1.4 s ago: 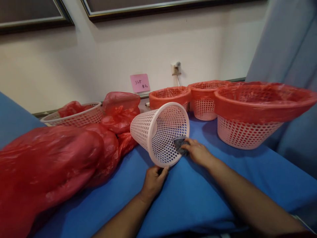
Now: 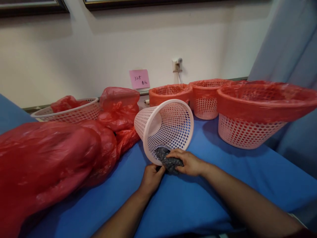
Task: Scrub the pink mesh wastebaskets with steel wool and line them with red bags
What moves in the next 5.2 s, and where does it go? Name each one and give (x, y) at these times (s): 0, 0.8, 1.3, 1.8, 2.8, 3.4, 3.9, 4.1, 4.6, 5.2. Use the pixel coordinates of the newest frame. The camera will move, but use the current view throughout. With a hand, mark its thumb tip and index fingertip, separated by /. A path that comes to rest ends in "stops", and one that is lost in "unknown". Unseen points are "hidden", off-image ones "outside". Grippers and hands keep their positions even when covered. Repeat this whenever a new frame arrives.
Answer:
gray steel wool scrubber: (168, 160) (186, 139) (187, 136) (186, 138) (186, 138) (186, 136) (184, 140) (172, 153) (175, 150) (172, 155)
left hand: (168, 164)/(169, 166) (165, 162)/(165, 166) (164, 161)/(162, 168) (162, 161)/(160, 167) (162, 161)/(161, 169) (163, 162)/(162, 168) (162, 162)/(161, 168) (168, 164)/(167, 169) stops
right hand: (179, 168)/(166, 158) (194, 147)/(184, 142) (196, 145)/(187, 138) (195, 146)/(185, 140) (196, 145)/(186, 138) (196, 143)/(187, 137) (193, 145)/(184, 139) (183, 160)/(172, 152) (186, 156)/(175, 149) (183, 162)/(171, 153)

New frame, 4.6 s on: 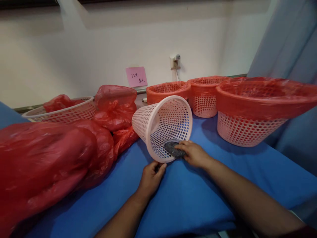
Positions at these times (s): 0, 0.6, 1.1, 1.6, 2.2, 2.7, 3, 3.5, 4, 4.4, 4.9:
gray steel wool scrubber: (174, 149) (170, 154) (172, 151) (178, 144) (174, 148) (177, 146) (171, 150) (168, 155) (168, 158) (174, 150) (178, 145)
left hand: (166, 164)/(165, 168) (167, 164)/(166, 170) (166, 164)/(164, 170) (164, 163)/(162, 168) (166, 164)/(164, 168) (163, 161)/(161, 167) (160, 160)/(158, 168) (162, 162)/(162, 168) (164, 163)/(163, 170) (167, 166)/(166, 171) (160, 160)/(160, 165)
right hand: (185, 155)/(173, 148) (182, 161)/(169, 152) (184, 157)/(172, 150) (190, 149)/(180, 142) (186, 155)/(174, 148) (188, 151)/(178, 143) (182, 157)/(171, 148) (180, 162)/(168, 153) (178, 166)/(166, 155) (184, 157)/(174, 148) (188, 152)/(179, 143)

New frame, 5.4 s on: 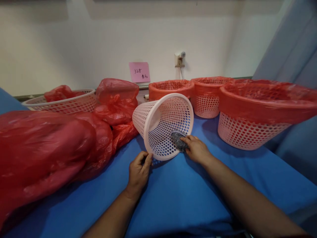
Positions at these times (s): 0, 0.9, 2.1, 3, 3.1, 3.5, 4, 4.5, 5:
gray steel wool scrubber: (179, 141) (173, 154) (178, 143) (172, 154) (173, 160) (179, 147) (184, 142) (191, 129) (184, 137)
left hand: (153, 155)/(153, 162) (158, 158)/(159, 165) (162, 160)/(161, 167) (160, 158)/(161, 165) (159, 157)/(159, 165) (166, 162)/(167, 163) (162, 160)/(161, 166) (159, 158)/(158, 166) (160, 159)/(159, 166)
right hand: (188, 149)/(180, 140) (182, 158)/(173, 148) (184, 150)/(177, 140) (182, 162)/(171, 152) (179, 165)/(169, 152) (186, 156)/(177, 147) (191, 148)/(184, 141) (198, 139)/(192, 130) (190, 145)/(183, 135)

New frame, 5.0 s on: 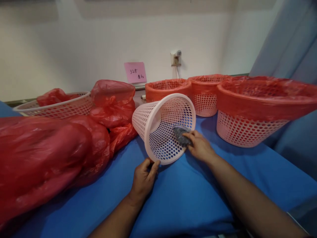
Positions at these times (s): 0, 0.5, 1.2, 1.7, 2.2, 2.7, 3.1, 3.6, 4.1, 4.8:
gray steel wool scrubber: (182, 137) (171, 159) (174, 158) (176, 158) (180, 149) (189, 128) (176, 155) (182, 143) (191, 127) (189, 127)
left hand: (158, 161)/(157, 168) (164, 166)/(165, 163) (166, 167)/(167, 171) (158, 162)/(159, 167) (157, 161)/(157, 168) (155, 161)/(156, 167) (166, 167)/(167, 164) (159, 163)/(159, 167) (160, 164)/(161, 167) (159, 164)/(160, 163)
right hand: (188, 145)/(181, 135) (178, 168)/(167, 156) (182, 165)/(171, 155) (186, 163)/(174, 156) (192, 153)/(181, 148) (197, 137)/(188, 128) (187, 162)/(174, 155) (191, 148)/(182, 141) (197, 137)/(190, 128) (196, 138)/(188, 129)

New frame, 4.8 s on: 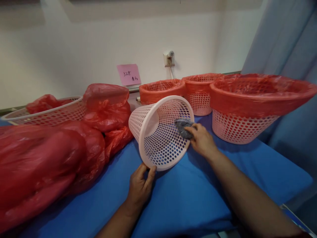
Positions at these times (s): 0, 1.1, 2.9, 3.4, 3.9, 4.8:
pale pink mesh wastebasket: (162, 132) (162, 131) (161, 131) (159, 135) (155, 132) (159, 135)
gray steel wool scrubber: (184, 128) (176, 161) (160, 154) (186, 106) (180, 185) (172, 165)
left hand: (155, 167)/(157, 166) (163, 170)/(163, 168) (152, 170)/(144, 159) (149, 170)/(144, 156) (149, 166)/(144, 155) (147, 169)/(141, 153)
right hand: (192, 139)/(184, 130) (180, 166)/(170, 156) (172, 164)/(157, 154) (188, 112)/(186, 98) (175, 176)/(168, 170) (180, 170)/(176, 171)

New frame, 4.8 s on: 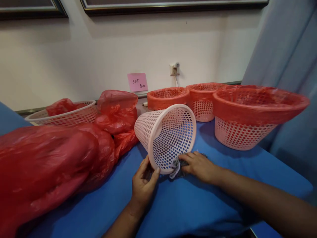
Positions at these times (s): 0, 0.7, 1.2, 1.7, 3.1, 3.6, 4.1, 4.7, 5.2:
pale pink mesh wastebasket: (167, 138) (164, 137) (166, 137) (164, 136) (165, 137) (161, 138) (160, 137) (160, 138) (159, 135)
gray steel wool scrubber: (178, 167) (189, 107) (191, 131) (192, 155) (187, 136) (179, 126) (189, 151) (194, 113) (142, 170)
left hand: (157, 168)/(151, 154) (156, 167)/(154, 155) (154, 167)/(152, 158) (155, 165)/(148, 152) (156, 165)/(153, 153) (155, 167)/(153, 154) (156, 168)/(155, 156) (151, 166)/(149, 154) (144, 167)/(148, 157)
right hand: (185, 172)/(181, 173) (191, 111)/(186, 100) unknown

